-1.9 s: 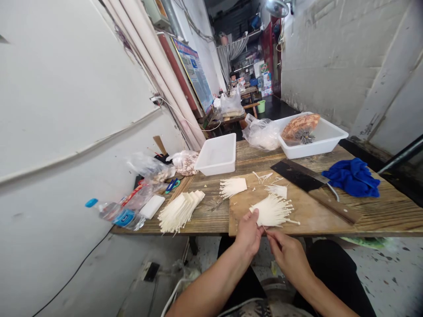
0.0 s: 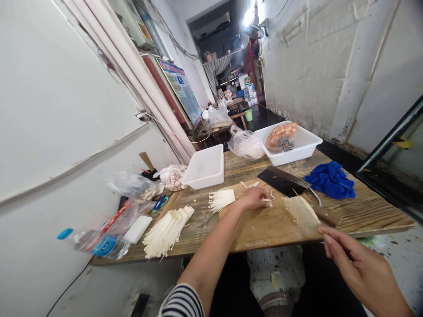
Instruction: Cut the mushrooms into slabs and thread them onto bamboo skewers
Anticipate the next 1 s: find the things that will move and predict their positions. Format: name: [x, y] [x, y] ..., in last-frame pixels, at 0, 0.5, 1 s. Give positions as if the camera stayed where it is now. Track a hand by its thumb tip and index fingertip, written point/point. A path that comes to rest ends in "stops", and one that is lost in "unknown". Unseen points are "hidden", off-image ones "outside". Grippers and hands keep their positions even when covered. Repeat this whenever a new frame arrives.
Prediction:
bamboo skewer with enoki mushrooms: [303, 214] [299, 215] [294, 216]
small enoki mushroom clump: [266, 202] [257, 194] [248, 197]
left hand: [268, 206]/[268, 202] [264, 196]/[263, 198] [249, 190]/[253, 193]
right hand: [330, 242]/[320, 231] [325, 244]/[316, 232] [319, 244]/[311, 233]

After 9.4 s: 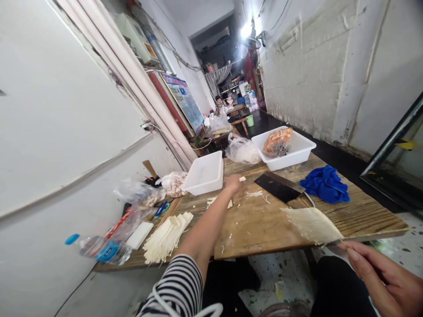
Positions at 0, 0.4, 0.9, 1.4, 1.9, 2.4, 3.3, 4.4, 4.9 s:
bamboo skewer with enoki mushrooms: hidden [312, 224] [304, 223] [285, 223] [268, 221] [266, 220] [268, 220] [266, 217] [262, 222]
small enoki mushroom clump: [242, 179] [237, 182] [231, 187] stops
few thin enoki strands: [254, 194] [254, 194] [258, 195] [259, 194] [252, 198] [253, 200] [255, 202] [255, 204] [249, 210]
left hand: [248, 183]/[245, 182] [249, 184]/[248, 180] [259, 196]/[260, 194] [258, 193]/[258, 194] [251, 197]/[253, 195] [252, 199]/[251, 195] [254, 200]/[255, 197] [254, 200]/[256, 198] [251, 203]/[258, 198]

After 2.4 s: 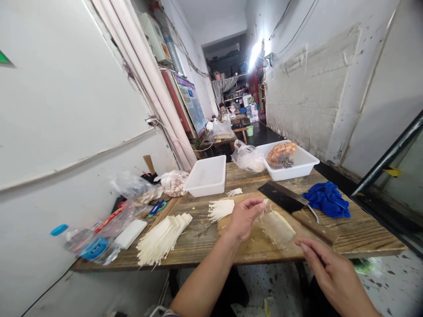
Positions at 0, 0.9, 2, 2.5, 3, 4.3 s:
few thin enoki strands: [266, 206] [268, 208] [268, 210] [262, 215] stops

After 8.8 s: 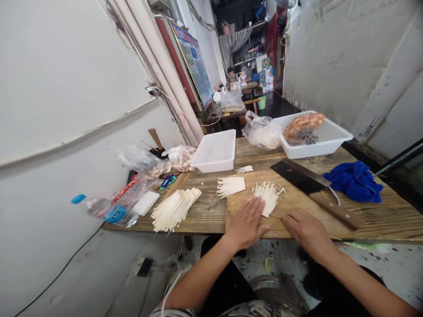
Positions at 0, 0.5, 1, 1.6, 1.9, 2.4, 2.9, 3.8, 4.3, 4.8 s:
bamboo skewer with enoki mushrooms: [267, 198] [267, 197] [269, 197] [267, 199] [267, 199] [267, 198] [270, 195] [235, 180] [244, 181] [244, 182]
flat enoki mushroom slab: [231, 186] [231, 186] [231, 186] [233, 184] [236, 183] [235, 186] [229, 187] [194, 191] [208, 202] [218, 207]
left hand: [269, 227]/[265, 202] [270, 226]/[265, 204] [270, 228]/[265, 203] [241, 195]/[242, 179] [244, 193]/[244, 175] [244, 189]/[243, 178] [242, 177]/[236, 178] [180, 183]/[183, 182] [194, 187]/[205, 183] [209, 194]/[218, 190]
right hand: [286, 222]/[283, 224] [285, 223]/[280, 224] [282, 223]/[278, 223] [291, 231]/[291, 225] [291, 230]/[290, 224] [293, 228]/[291, 223] [298, 223]/[294, 217] [252, 187]/[256, 191] [260, 190]/[264, 193] [263, 193]/[264, 193]

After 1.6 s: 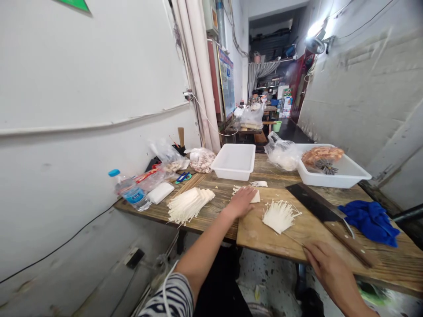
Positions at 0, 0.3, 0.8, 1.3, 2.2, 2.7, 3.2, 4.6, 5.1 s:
bamboo skewer with enoki mushrooms: [280, 217] [279, 217] [279, 216] [283, 213] [250, 191] [257, 194] stops
flat enoki mushroom slab: [249, 195] [250, 195] [248, 197] [244, 197] [219, 191] [227, 205] [232, 212] [238, 229] [190, 237]
left hand: [255, 206]/[259, 192] [258, 205]/[260, 188] [258, 202]/[258, 192] [259, 190]/[253, 190] [213, 180]/[212, 180] [219, 187]/[228, 186] [228, 198]/[236, 196] [232, 209]/[241, 212] [184, 220]/[194, 219]
right hand: [304, 252]/[303, 247] [305, 251]/[302, 246] [306, 250]/[303, 245] [312, 246]/[307, 240] [269, 201]/[271, 207] [274, 206]/[277, 210] [276, 210]/[277, 210] unknown

